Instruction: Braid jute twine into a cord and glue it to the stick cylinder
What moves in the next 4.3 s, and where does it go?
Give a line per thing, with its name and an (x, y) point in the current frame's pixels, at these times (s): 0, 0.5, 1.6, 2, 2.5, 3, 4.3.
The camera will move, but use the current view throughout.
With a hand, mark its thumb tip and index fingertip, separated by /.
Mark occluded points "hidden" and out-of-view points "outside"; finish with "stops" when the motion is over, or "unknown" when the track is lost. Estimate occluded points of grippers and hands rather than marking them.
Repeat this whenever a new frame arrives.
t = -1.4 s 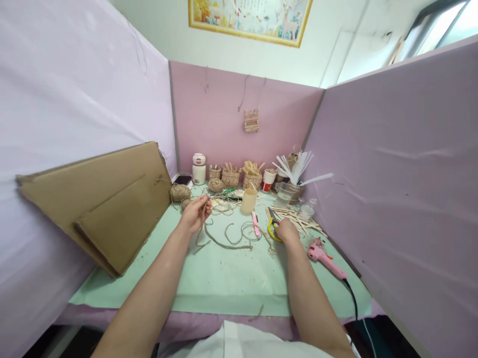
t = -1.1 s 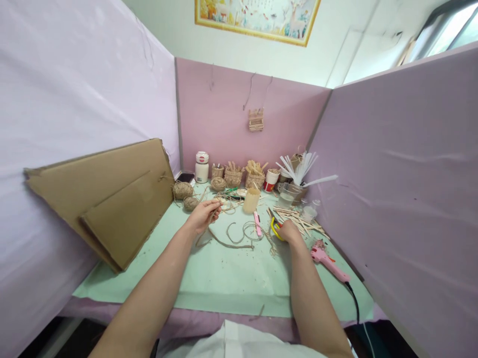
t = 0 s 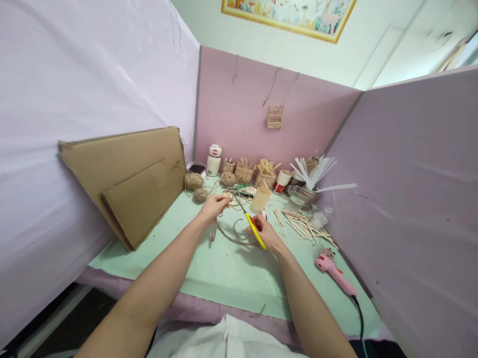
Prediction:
scissors with yellow and red handles: (249, 220) (248, 222) (248, 223) (257, 216) (234, 224) (259, 219) (273, 212)
braided jute cord: (216, 223) (216, 223) (216, 225) (218, 219) (219, 217) (239, 224) (246, 256)
left hand: (234, 198)/(231, 203) (234, 203)/(233, 205) (234, 206)/(235, 208) (226, 191)/(225, 191) (214, 187)/(214, 188) (247, 211)/(248, 212) (257, 222)/(254, 222)
right hand: (246, 229)/(252, 226) (246, 231)/(252, 227) (244, 228)/(254, 229) (249, 221)/(256, 222) (226, 239)/(234, 229) (246, 225)/(253, 219) (258, 214)/(266, 213)

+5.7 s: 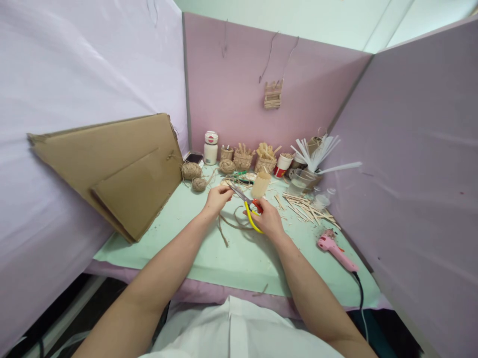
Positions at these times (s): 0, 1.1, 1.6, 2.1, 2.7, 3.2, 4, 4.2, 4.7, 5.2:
scissors with yellow and red handles: (249, 208) (286, 207) (290, 211) stops
wooden stick cylinder: (261, 185) (261, 185) (261, 185) (261, 185) (263, 183) (256, 177) (244, 192) (244, 192) (248, 193) (248, 192)
braided jute cord: (220, 221) (228, 220) (240, 222) (252, 218) (263, 216) (262, 216) (259, 224) stops
left hand: (234, 191)/(235, 194) (238, 188)/(237, 187) (248, 198)/(249, 198) (248, 197)/(246, 197) (262, 193)/(261, 178) (262, 176)/(255, 173) (242, 191)/(249, 195) (243, 193)/(250, 195) (249, 203)/(251, 192) (249, 207)/(252, 194)
right hand: (248, 210)/(254, 208) (290, 213)/(294, 207) (255, 199)/(249, 205) (263, 197)/(260, 201) (266, 195)/(265, 197) (265, 196)/(263, 198) (256, 208)/(256, 210) stops

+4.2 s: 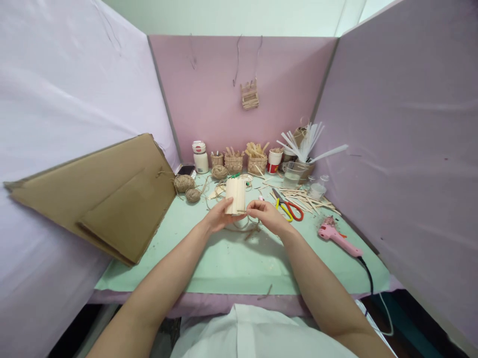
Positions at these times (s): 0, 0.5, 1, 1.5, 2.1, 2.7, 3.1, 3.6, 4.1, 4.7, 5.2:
wooden stick cylinder: (235, 196) (239, 197) (239, 196) (237, 195) (236, 195) (238, 197) (237, 196) (250, 207) (243, 199) (238, 196) (235, 195)
pink hot glue gun: (338, 239) (338, 239) (338, 239) (338, 239) (338, 239) (338, 239) (338, 239) (338, 239) (335, 233) (319, 201) (273, 214)
braided jute cord: (255, 225) (256, 224) (258, 222) (259, 217) (259, 217) (262, 220) (263, 223) (284, 240) (281, 243) stops
left hand: (234, 197)/(241, 198) (239, 207)/(242, 195) (240, 211)/(243, 197) (232, 208)/(244, 202) (231, 206)/(244, 202) (234, 210)/(244, 202) (231, 207)/(244, 203) (247, 217)/(253, 205) (238, 204)/(247, 200) (235, 198)/(239, 193) (237, 198)/(237, 190)
right hand: (246, 211)/(248, 213) (247, 211)/(249, 213) (247, 210)/(249, 213) (247, 210)/(250, 214) (248, 209)/(251, 213) (246, 212)/(253, 216) (246, 212)/(254, 218) (276, 240)/(284, 243) (328, 238)/(338, 239) (317, 208)/(311, 206) (277, 221)/(270, 227)

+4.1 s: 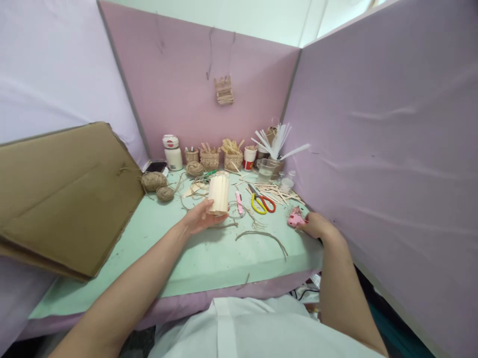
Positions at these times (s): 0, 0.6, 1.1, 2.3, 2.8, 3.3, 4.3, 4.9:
pink hot glue gun: (300, 221) (288, 193) (249, 207) (249, 207) (251, 205) (251, 205) (253, 202) (292, 218)
left hand: (215, 200)/(224, 196) (211, 195)/(215, 190) (213, 194)/(213, 186) (214, 195)/(214, 187) (213, 194)/(214, 187) (213, 195)/(214, 187) (210, 194)/(216, 187) (208, 193)/(218, 189)
right hand: (295, 225)/(303, 225) (286, 199)/(281, 199) (252, 214)/(246, 220) (252, 212)/(249, 223) (255, 211)/(252, 222) (256, 211)/(254, 222) (258, 208)/(257, 219) (287, 218)/(295, 214)

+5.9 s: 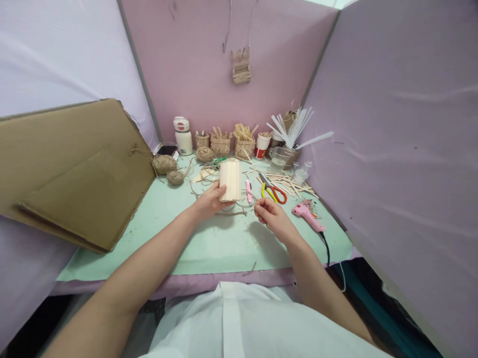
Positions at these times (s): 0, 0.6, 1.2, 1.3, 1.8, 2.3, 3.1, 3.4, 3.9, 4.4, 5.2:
wooden stick cylinder: (231, 181) (234, 186) (235, 188) (235, 188) (237, 189) (237, 187) (238, 187) stops
braided jute cord: (263, 219) (261, 212) (259, 210) (259, 210) (260, 208) (265, 213) (267, 212) (267, 212) (261, 213) (262, 213) (263, 209)
left hand: (227, 185)/(233, 180) (233, 193)/(234, 179) (234, 195)/(234, 179) (235, 196)/(235, 179) (237, 200)/(237, 182) (239, 203)/(240, 182) (236, 204)/(242, 187) (236, 205)/(243, 187) (239, 199)/(244, 185) (239, 202)/(245, 187) (237, 199)/(243, 185)
right hand: (255, 205)/(256, 209) (248, 205)/(248, 205) (244, 204)/(249, 197) (244, 204)/(249, 197) (244, 204)/(252, 195) (249, 202)/(255, 194) (246, 202)/(254, 194) (246, 202)/(252, 194) (244, 203)/(250, 193) (244, 203)/(251, 193) (246, 205)/(250, 207)

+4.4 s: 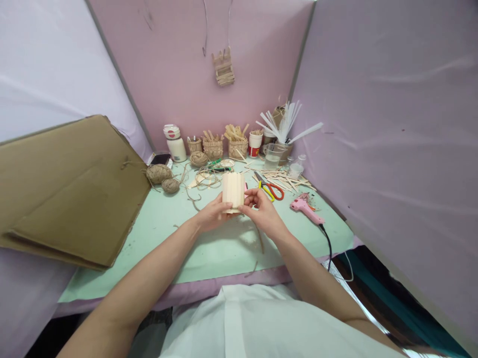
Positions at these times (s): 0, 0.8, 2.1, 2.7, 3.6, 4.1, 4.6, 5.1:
braided jute cord: (252, 215) (252, 211) (251, 211) (250, 210) (249, 210) (249, 205) (245, 206) (244, 206)
right hand: (239, 205)/(246, 194) (241, 207)/(246, 208) (243, 208)/(248, 210) (243, 207)/(247, 209) (241, 207)/(247, 210) (248, 203)/(253, 207) (243, 204)/(249, 209) (243, 203)/(248, 210)

